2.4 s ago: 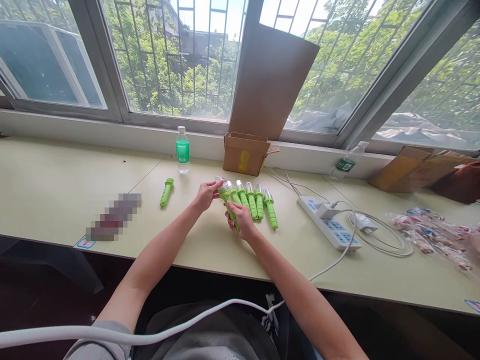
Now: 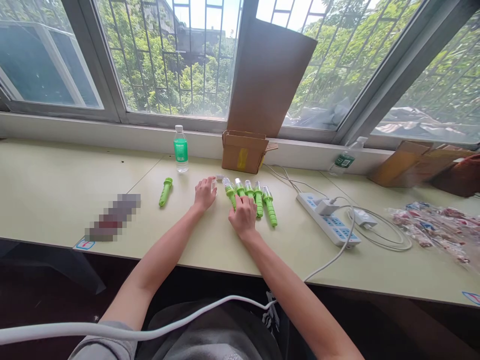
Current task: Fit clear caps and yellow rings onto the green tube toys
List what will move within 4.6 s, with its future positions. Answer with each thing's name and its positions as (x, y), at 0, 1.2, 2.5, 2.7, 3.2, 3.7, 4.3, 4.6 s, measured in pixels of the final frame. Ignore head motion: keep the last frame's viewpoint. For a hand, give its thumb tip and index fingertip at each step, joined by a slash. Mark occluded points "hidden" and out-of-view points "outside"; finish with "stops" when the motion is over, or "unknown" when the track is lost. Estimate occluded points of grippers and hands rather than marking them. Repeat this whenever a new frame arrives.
green tube toy: (166, 192) (166, 192) (166, 192) (166, 192) (166, 192) (166, 193) (222, 193) (227, 196)
clear plastic cap: hidden hidden (213, 179) (205, 179) (198, 182) stops
left hand: (215, 189)/(216, 180) (216, 190)/(216, 180) (217, 182)/(214, 175) (207, 181)/(205, 173) (199, 178)/(195, 172) (176, 185)/(175, 179) (221, 180)/(216, 172) (231, 187)/(225, 180)
right hand: (236, 208)/(235, 197) (228, 206)/(229, 207) (226, 207)/(225, 210) (226, 207)/(226, 211) (226, 207)/(227, 211) (226, 207)/(226, 211) (222, 205)/(229, 195) (226, 204)/(229, 196)

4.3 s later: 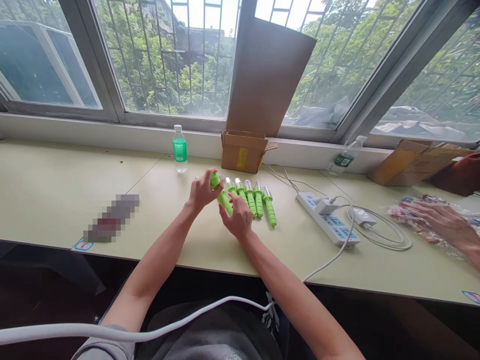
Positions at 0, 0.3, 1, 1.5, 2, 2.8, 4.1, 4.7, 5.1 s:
yellow ring: hidden hidden (208, 199) (214, 176) (216, 178) (222, 181) hidden (222, 182) (222, 182)
left hand: (220, 180)/(215, 172) (230, 186)/(224, 179) (204, 202)/(206, 201) (215, 182)/(215, 180) (214, 179)/(214, 176) (221, 181)/(227, 181) unknown
right hand: (221, 205)/(228, 195) (226, 204)/(229, 195) (231, 204)/(234, 194) stops

